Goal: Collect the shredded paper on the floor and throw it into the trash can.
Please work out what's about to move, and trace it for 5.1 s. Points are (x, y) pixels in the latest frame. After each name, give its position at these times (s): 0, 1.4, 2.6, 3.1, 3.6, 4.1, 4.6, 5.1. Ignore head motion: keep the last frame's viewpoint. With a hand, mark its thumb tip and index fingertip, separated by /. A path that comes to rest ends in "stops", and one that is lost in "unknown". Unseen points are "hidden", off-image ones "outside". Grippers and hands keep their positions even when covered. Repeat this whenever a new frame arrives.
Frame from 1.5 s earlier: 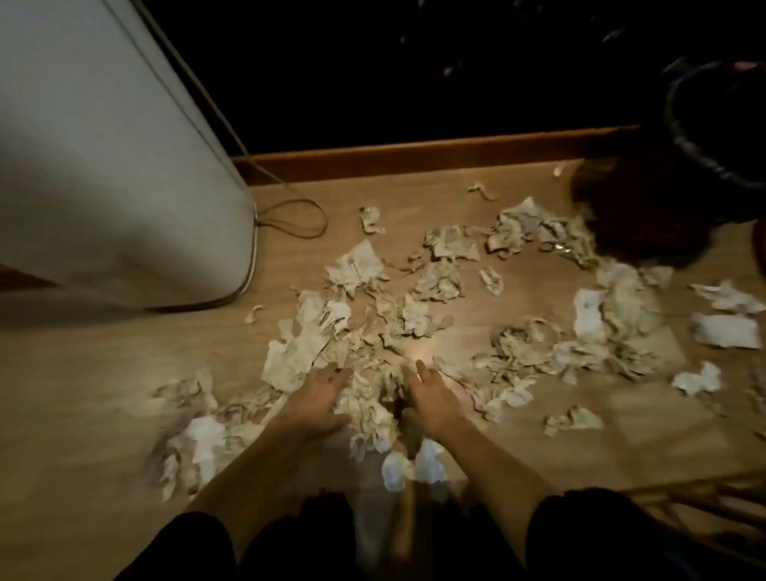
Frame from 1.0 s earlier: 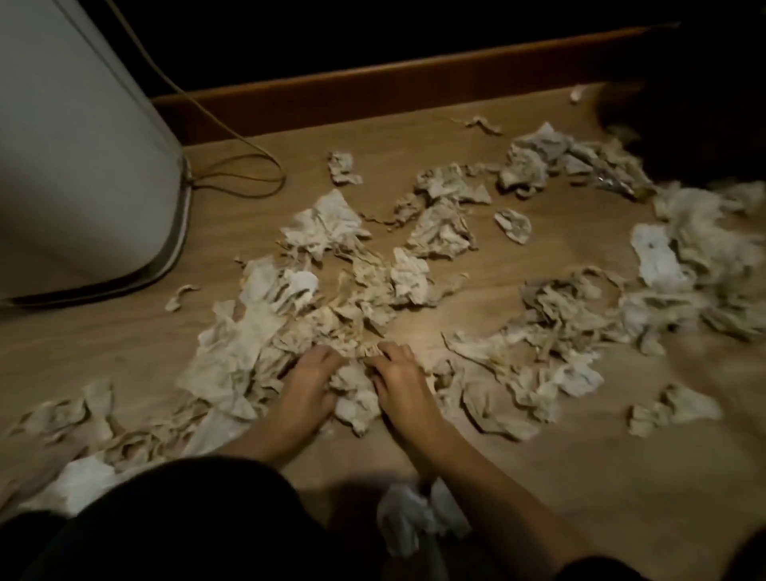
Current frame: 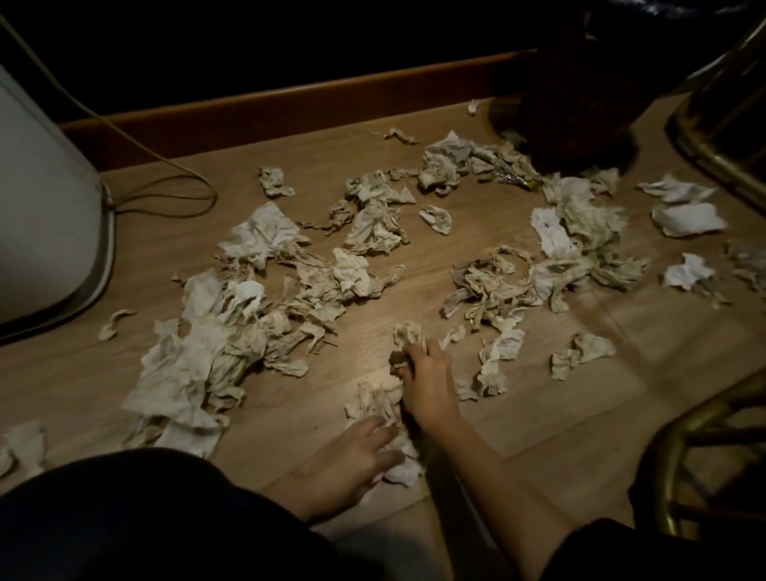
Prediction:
large bunch of beige shredded paper: (389, 407) (289, 265) (408, 134) outside (645, 2) hidden hidden hidden
shredded paper bunch with yellow wrapper: (560, 237) (560, 237) (560, 237) (560, 237) (560, 237) (560, 237) (546, 253) (517, 257)
left hand: (381, 478)/(407, 464) (227, 273)/(244, 224) (395, 125)/(393, 112) outside outside (552, 192)/(560, 171) (545, 282)/(550, 284) (533, 313)/(522, 260)
right hand: (408, 366)/(405, 342) (329, 250)/(323, 218) (432, 140)/(418, 120) outside outside (585, 212)/(595, 188) (575, 257)/(565, 254) (550, 265)/(558, 256)

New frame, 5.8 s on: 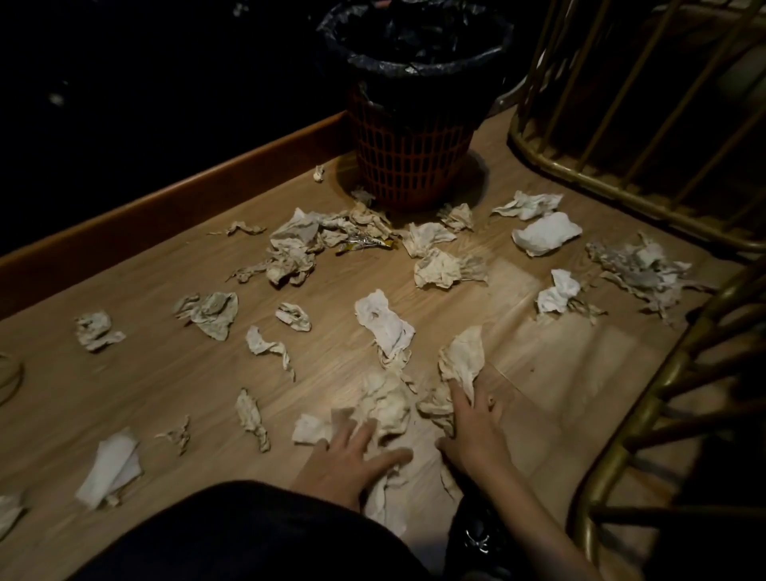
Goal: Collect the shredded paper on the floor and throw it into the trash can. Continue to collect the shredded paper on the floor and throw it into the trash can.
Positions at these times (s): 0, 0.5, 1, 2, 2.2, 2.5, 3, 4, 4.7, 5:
shredded paper bunch with yellow wrapper: (407, 395) (362, 327) (348, 314) (393, 251) (385, 271) (366, 143) outside hidden hidden hidden
handful of beige paper scraps: hidden hidden hidden hidden hidden hidden hidden (334, 245) (256, 263) (226, 316)
left hand: (391, 516)/(412, 445) (301, 378)/(313, 337) (293, 344)/(284, 307) (362, 249)/(371, 245) (355, 259)/(367, 250) (321, 128)/(332, 117) outside (339, 245)/(335, 211) (247, 257)/(251, 244) (225, 325)/(216, 297)
right hand: (442, 432)/(453, 377) (396, 332)/(395, 297) (394, 340)/(368, 326) (421, 258)/(405, 243) (418, 271)/(394, 258) (405, 140)/(381, 121) outside (377, 221)/(369, 221) (355, 207)/(348, 207) (312, 252)/(311, 252)

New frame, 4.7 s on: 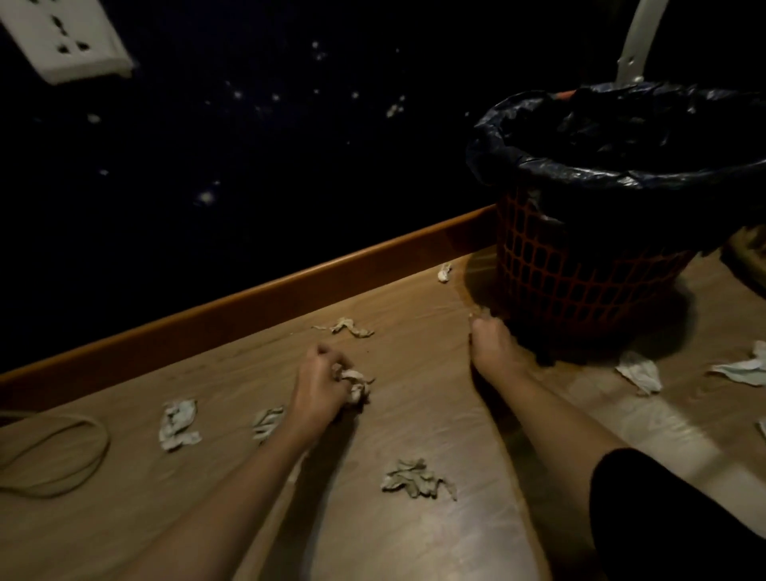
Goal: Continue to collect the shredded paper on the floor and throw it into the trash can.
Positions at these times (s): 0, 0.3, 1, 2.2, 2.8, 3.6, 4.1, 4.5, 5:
handful of beige paper scraps: (353, 387) (305, 445) outside outside outside outside outside outside (105, 472)
left hand: (345, 378)/(352, 362) (301, 460)/(301, 414) outside outside outside outside outside outside (79, 440)/(97, 415)
right hand: (487, 328)/(478, 323) (424, 382)/(422, 386) (371, 467)/(372, 455) outside outside outside outside outside (200, 440)/(190, 443)

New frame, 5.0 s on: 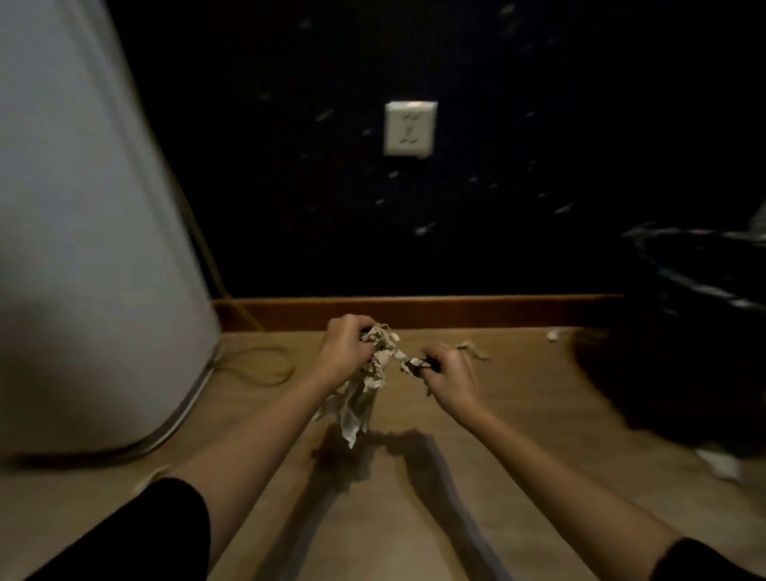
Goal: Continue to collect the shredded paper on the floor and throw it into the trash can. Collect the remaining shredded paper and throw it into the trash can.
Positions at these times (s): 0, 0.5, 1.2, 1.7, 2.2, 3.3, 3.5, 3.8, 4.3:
handful of beige paper scraps: (373, 365) (710, 231) hidden hidden hidden hidden hidden hidden hidden
left hand: (372, 343)/(379, 334) (712, 195)/(723, 189) (664, 240)/(674, 236) (204, 378)/(217, 364) outside/(82, 552) outside outside outside outside
right hand: (422, 368)/(417, 368) (749, 227)/(742, 226) (674, 252)/(673, 248) (267, 384)/(271, 373) (125, 509)/(128, 507) outside outside outside outside

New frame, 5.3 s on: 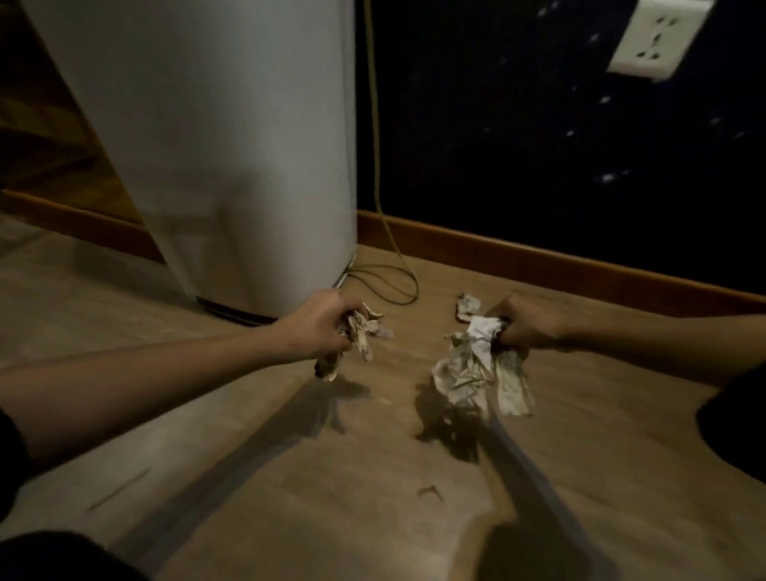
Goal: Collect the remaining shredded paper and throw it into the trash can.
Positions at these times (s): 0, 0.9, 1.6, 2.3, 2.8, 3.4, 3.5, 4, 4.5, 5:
bunch of white and grey shredded paper: (473, 365) outside hidden hidden hidden hidden hidden hidden hidden hidden
small crumpled paper scrap: (467, 308) (467, 308) (467, 308) (467, 308) (467, 308) (467, 314) (469, 314) (539, 268) outside hidden
thin twisted paper strip: hidden (673, 316) (673, 316) (627, 325) (546, 273) hidden hidden hidden hidden hidden
tiny white paper scrap: (724, 337) (724, 337) (724, 337) (724, 333) (618, 308) (571, 323) (564, 328) hidden hidden hidden
left hand: (349, 342)/(363, 317) outside outside (615, 334)/(618, 337) (531, 277)/(536, 278) (464, 324)/(479, 311) (470, 318)/(476, 315) (540, 267)/(541, 265) outside outside
right hand: (493, 344)/(487, 343) outside outside (703, 344)/(707, 338) (613, 315)/(612, 312) (560, 336)/(555, 332) (554, 344)/(548, 340) (667, 316)/(659, 312) outside outside

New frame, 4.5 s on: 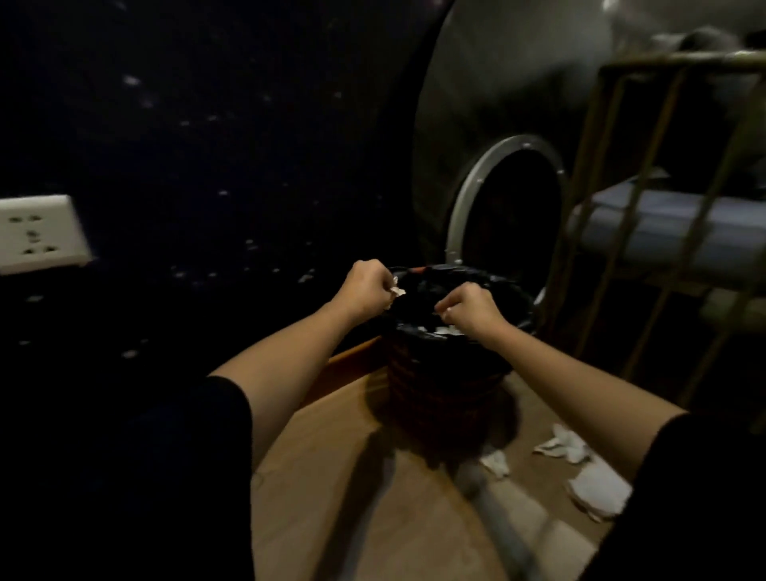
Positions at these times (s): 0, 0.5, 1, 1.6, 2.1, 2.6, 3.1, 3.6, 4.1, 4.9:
bunch of white tissue pieces: (598, 489) (598, 489) (595, 479) (679, 521) (701, 563) (592, 492) (529, 520) (538, 347) (445, 293) (459, 331)
small torn paper shred: hidden hidden hidden hidden hidden hidden (625, 495) (625, 495) (616, 496) (606, 497)
left hand: (389, 296)/(388, 299) (547, 370)/(558, 370) (580, 458)/(598, 434) (645, 530)/(649, 525) outside (507, 475)/(511, 476) (488, 488)/(496, 492) (515, 341)/(528, 340) (435, 297)/(438, 291) (525, 343)/(551, 319)
right hand: (445, 316)/(437, 311) (587, 435)/(574, 426) (593, 499)/(593, 475) (731, 529)/(722, 504) (723, 580)/(701, 547) (621, 504)/(617, 485) (554, 541)/(539, 525) (558, 356)/(550, 344) (458, 296)/(455, 286) (610, 511)/(615, 482)

